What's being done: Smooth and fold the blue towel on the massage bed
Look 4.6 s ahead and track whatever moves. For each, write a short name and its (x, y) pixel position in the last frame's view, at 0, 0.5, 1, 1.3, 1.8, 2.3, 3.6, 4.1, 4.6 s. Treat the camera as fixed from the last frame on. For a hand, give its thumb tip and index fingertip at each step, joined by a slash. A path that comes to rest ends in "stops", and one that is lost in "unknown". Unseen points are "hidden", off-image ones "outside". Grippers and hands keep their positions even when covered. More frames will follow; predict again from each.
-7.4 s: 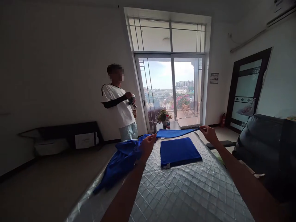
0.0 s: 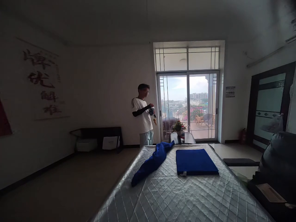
blue towel: hidden hidden outside (184, 221) (182, 211) (184, 210) (184, 218) stops

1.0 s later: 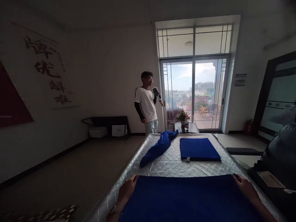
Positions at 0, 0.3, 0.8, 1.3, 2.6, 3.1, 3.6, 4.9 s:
blue towel: (189, 199) (187, 197) (186, 190) (187, 189) (187, 195) stops
left hand: (137, 177)/(138, 179) (140, 172)/(140, 176) (140, 172)/(140, 175) (156, 175)/(158, 172) (144, 181)/(142, 172) (144, 180)/(143, 173) (144, 180)/(142, 173) (166, 179)/(165, 172)
right hand: (233, 175)/(232, 176) (229, 172)/(229, 174) (227, 170)/(227, 172) (212, 174)/(208, 173) (222, 181)/(223, 174) (173, 186)/(173, 176) (206, 182)/(205, 173) (228, 182)/(229, 174)

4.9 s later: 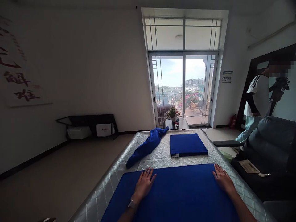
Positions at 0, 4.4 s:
right hand: (213, 173)/(214, 166) (230, 213)/(226, 200)

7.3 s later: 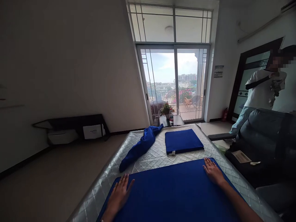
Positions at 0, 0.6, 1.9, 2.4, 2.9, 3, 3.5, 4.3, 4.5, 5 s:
left hand: (129, 185)/(131, 174) (128, 183)/(123, 176) (127, 183)/(125, 174) (122, 192)/(128, 181) (167, 176)/(166, 168) (167, 175)/(165, 167) (160, 177)/(160, 167) (122, 187)/(128, 180) (122, 185)/(126, 178) (119, 176)/(121, 177)
right hand: (204, 167)/(204, 159) (210, 166)/(211, 159) (199, 168)/(198, 161) (207, 165)/(209, 159) (209, 168)/(210, 162) (209, 167)/(209, 160) (163, 177)/(164, 168) (209, 166)/(210, 159) (209, 166)/(210, 159) unknown

